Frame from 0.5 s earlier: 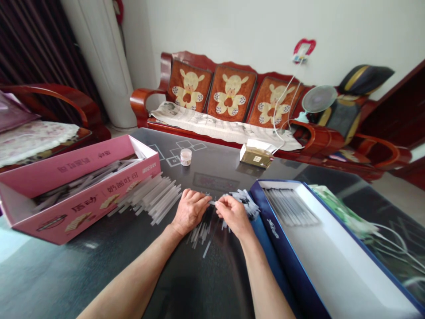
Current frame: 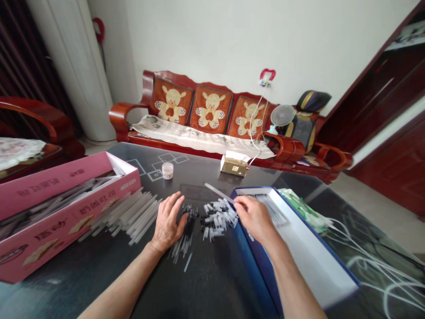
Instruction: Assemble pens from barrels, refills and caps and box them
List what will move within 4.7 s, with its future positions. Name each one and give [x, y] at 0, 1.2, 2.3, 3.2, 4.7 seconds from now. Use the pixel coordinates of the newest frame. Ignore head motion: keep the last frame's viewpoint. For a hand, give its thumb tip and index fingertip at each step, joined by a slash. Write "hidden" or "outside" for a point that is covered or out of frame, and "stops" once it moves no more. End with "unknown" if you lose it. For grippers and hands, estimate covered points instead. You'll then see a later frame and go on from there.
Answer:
translucent pen barrel: hidden hidden [171, 216] [168, 191] [187, 209]
thin pen refill: [188, 261] [188, 261] [188, 261] [187, 264] [198, 205]
left hand: [185, 214]/[185, 197] [171, 209]/[174, 204] [175, 204]/[174, 201] [173, 201]/[171, 191] [186, 213]/[192, 204]
right hand: [237, 204]/[233, 204] [207, 220]/[204, 219] [210, 221]/[206, 219] [191, 259]/[191, 263] [211, 202]/[211, 197]

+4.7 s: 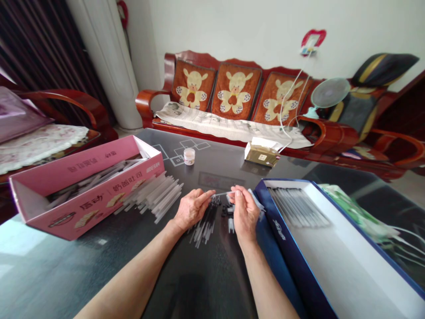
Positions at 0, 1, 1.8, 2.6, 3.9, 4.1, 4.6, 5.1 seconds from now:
small black pen end plug: hidden [228, 210] [218, 199] [215, 197] hidden hidden hidden hidden
right hand: [238, 191]/[237, 186] [233, 212]/[228, 211] [221, 201]/[218, 198] [219, 200]/[216, 196] [217, 200]/[216, 204] [220, 199]/[218, 204] [220, 199]/[217, 205] [221, 197]/[219, 200]

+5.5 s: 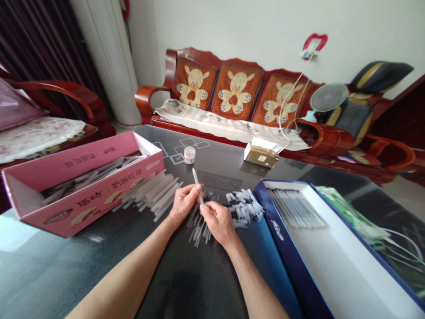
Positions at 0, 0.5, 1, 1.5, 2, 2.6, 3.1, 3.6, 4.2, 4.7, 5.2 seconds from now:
translucent pen barrel: [198, 186] [198, 182] [203, 185] [215, 199] [214, 200] [215, 201] [215, 202] [301, 197] [282, 205] hidden hidden
clear pen cap: hidden hidden [236, 204] [223, 198] [218, 200] [218, 202] hidden hidden hidden hidden hidden
left hand: [201, 186]/[204, 190] [200, 187]/[202, 182] [204, 190]/[207, 186] [210, 203]/[215, 196] [211, 203]/[214, 204] [211, 204]/[212, 204] [211, 204]/[215, 198] [201, 194]/[205, 182] [189, 185]/[192, 178] [200, 201]/[202, 195] [197, 199]/[201, 196]
right hand: [202, 206]/[201, 212] [232, 203]/[229, 199] [236, 202]/[234, 202] [227, 198]/[223, 197] [222, 197]/[220, 196] [221, 197]/[219, 199] [218, 202]/[217, 202] [311, 202]/[306, 200] [292, 212]/[289, 216] [246, 209]/[241, 207] [231, 223]/[228, 221]

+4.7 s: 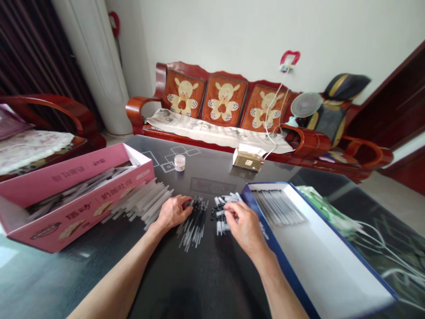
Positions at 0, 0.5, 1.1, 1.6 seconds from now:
translucent pen barrel: hidden [189, 205] [185, 195] [182, 203]
left hand: [190, 206]/[192, 201] [187, 205]/[192, 202] [183, 199]/[188, 188] [184, 197]/[187, 186]
right hand: [231, 211]/[227, 209] [220, 226]/[217, 224] [221, 224]/[218, 220] [213, 224]/[207, 222]

